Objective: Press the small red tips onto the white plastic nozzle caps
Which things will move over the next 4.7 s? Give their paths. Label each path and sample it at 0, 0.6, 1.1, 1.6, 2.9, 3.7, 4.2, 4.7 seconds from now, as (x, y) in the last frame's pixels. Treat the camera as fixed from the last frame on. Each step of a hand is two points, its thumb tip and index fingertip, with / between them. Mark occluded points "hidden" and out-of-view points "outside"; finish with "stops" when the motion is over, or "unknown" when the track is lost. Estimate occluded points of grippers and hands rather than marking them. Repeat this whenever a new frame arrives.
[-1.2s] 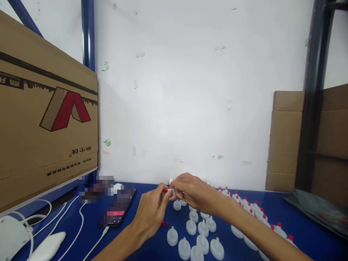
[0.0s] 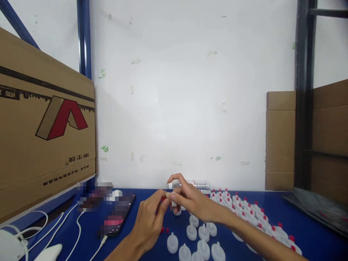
white plastic nozzle cap: (175, 202) (195, 180) (193, 193) (194, 192) (200, 195) (200, 195) (200, 195) hidden
white plastic nozzle cap: hidden hidden hidden hidden (213, 200) (207, 195) (204, 193) (185, 195)
left hand: (169, 198)/(170, 209) (152, 194)/(150, 209) (145, 205)/(147, 211) (140, 212)/(147, 210) unknown
right hand: (168, 196)/(168, 187) (191, 180)/(191, 180) (190, 192)/(191, 186) (190, 191)/(190, 184) (197, 169)/(194, 174) (198, 178)/(199, 175) (202, 191)/(201, 185) (182, 200)/(178, 195)

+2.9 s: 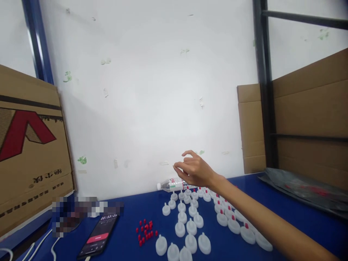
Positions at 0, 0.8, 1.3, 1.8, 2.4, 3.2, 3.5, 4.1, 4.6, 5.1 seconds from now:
white plastic nozzle cap: (195, 195) (192, 190) (192, 188) (170, 196) (161, 196) (179, 222) hidden hidden hidden hidden
white plastic nozzle cap: hidden hidden hidden hidden hidden hidden (194, 189) (178, 217) (173, 229) (176, 239)
right hand: (178, 168)/(177, 173) (184, 175)/(185, 172) (189, 187)/(188, 182) (168, 201)/(163, 196) (161, 208)/(150, 191) (179, 224)/(168, 212) (193, 190)/(189, 185) (180, 220)/(174, 223) (175, 226)/(170, 233) (173, 233)/(170, 239)

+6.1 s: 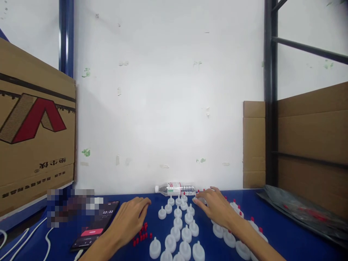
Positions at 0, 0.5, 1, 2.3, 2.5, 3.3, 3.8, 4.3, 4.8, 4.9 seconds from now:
white plastic nozzle cap: (198, 200) (178, 230) (185, 200) hidden hidden hidden hidden hidden hidden hidden
white plastic nozzle cap: hidden hidden hidden hidden (197, 199) (192, 204) (188, 207) (175, 219) hidden hidden
left hand: (145, 204)/(151, 206) (169, 227)/(173, 226) (161, 207)/(154, 228) (147, 214)/(150, 215) (145, 215)/(149, 216) (144, 211)/(148, 218) (160, 211)/(164, 210) (167, 215)/(162, 236) (155, 212)/(156, 218) (153, 213)/(157, 217)
right hand: (195, 199)/(196, 202) (175, 238)/(179, 241) (189, 206)/(189, 213) (195, 205)/(197, 210) (199, 193)/(196, 195) (195, 202)/(193, 201) (187, 211)/(185, 208) (185, 221)/(178, 229) (194, 202)/(193, 208) (196, 197)/(195, 202)

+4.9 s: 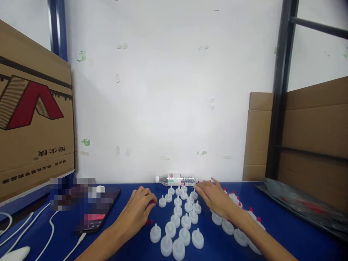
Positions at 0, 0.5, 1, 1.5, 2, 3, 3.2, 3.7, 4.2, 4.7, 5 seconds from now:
white plastic nozzle cap: hidden hidden hidden hidden (199, 187) (178, 226) (176, 228) hidden hidden hidden hidden
left hand: (154, 202)/(157, 206) (154, 205)/(156, 208) (171, 224)/(171, 227) (161, 200)/(155, 214) (155, 204)/(163, 207) (171, 223)/(175, 221) (172, 221)/(172, 230) (163, 201)/(160, 213) (163, 210)/(166, 217) (162, 214)/(161, 223) (165, 210)/(164, 220)
right hand: (196, 187)/(195, 193) (198, 189)/(198, 193) (172, 233)/(177, 232) (197, 182)/(196, 184) (200, 184)/(203, 193) (173, 233)/(174, 229) (172, 236)/(173, 229) (198, 186)/(192, 183) (202, 194)/(200, 195) (216, 206)/(214, 207) (204, 189)/(202, 191)

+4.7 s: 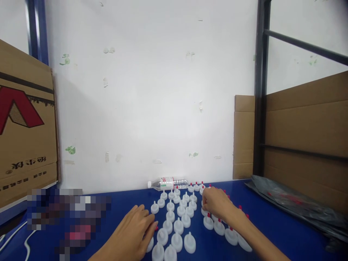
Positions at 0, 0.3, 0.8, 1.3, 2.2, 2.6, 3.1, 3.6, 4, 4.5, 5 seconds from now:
white plastic nozzle cap: hidden (192, 191) (179, 208) (169, 229) hidden hidden hidden hidden hidden hidden hidden
white plastic nozzle cap: hidden hidden hidden hidden (193, 190) (173, 207) (160, 216) (160, 220) stops
white plastic nozzle cap: hidden hidden hidden hidden hidden hidden hidden hidden hidden (207, 191) (178, 214)
small red tip: hidden hidden hidden hidden hidden hidden hidden hidden hidden (205, 188) (170, 214)
left hand: (154, 222)/(153, 231) (156, 217)/(155, 228) (159, 226)/(161, 235) (161, 227)/(161, 231) (151, 213)/(154, 223) (150, 216)/(156, 215) (161, 219)/(166, 208) (151, 211)/(158, 206) (152, 208)/(155, 213) (150, 208)/(154, 213) (162, 223)/(162, 223)
right hand: (208, 208)/(206, 209) (196, 191)/(194, 194) (181, 207)/(171, 207) (167, 238)/(164, 228) (189, 189)/(189, 189) (177, 205)/(171, 206) (173, 217)/(162, 214) (186, 192)/(180, 191) (212, 194)/(212, 195) (210, 190)/(208, 193) (176, 213)/(173, 215)

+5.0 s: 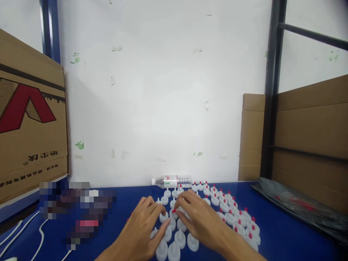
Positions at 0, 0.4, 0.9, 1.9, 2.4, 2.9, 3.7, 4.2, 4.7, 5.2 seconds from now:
white plastic nozzle cap: (182, 212) (175, 218) hidden hidden hidden hidden hidden hidden hidden hidden
small red tip: (174, 211) (167, 215) hidden hidden hidden hidden hidden hidden hidden hidden
white plastic nozzle cap: hidden hidden hidden hidden hidden (206, 203) (206, 198) (173, 218) hidden hidden
left hand: (166, 219)/(166, 219) (165, 214)/(164, 227) (157, 202)/(153, 219) (144, 188)/(141, 207) (150, 210)/(157, 214) (150, 218)/(159, 216) (150, 208)/(160, 207) (165, 218)/(166, 220) (166, 213)/(160, 228) (153, 204)/(155, 208)
right hand: (180, 210)/(176, 212) (172, 223)/(169, 216) (190, 187)/(189, 182) (198, 182)/(194, 174) (181, 200)/(179, 201) (165, 202)/(163, 202) (203, 190)/(205, 189) (172, 217)/(165, 217) (183, 196)/(177, 199) (198, 182)/(198, 184)

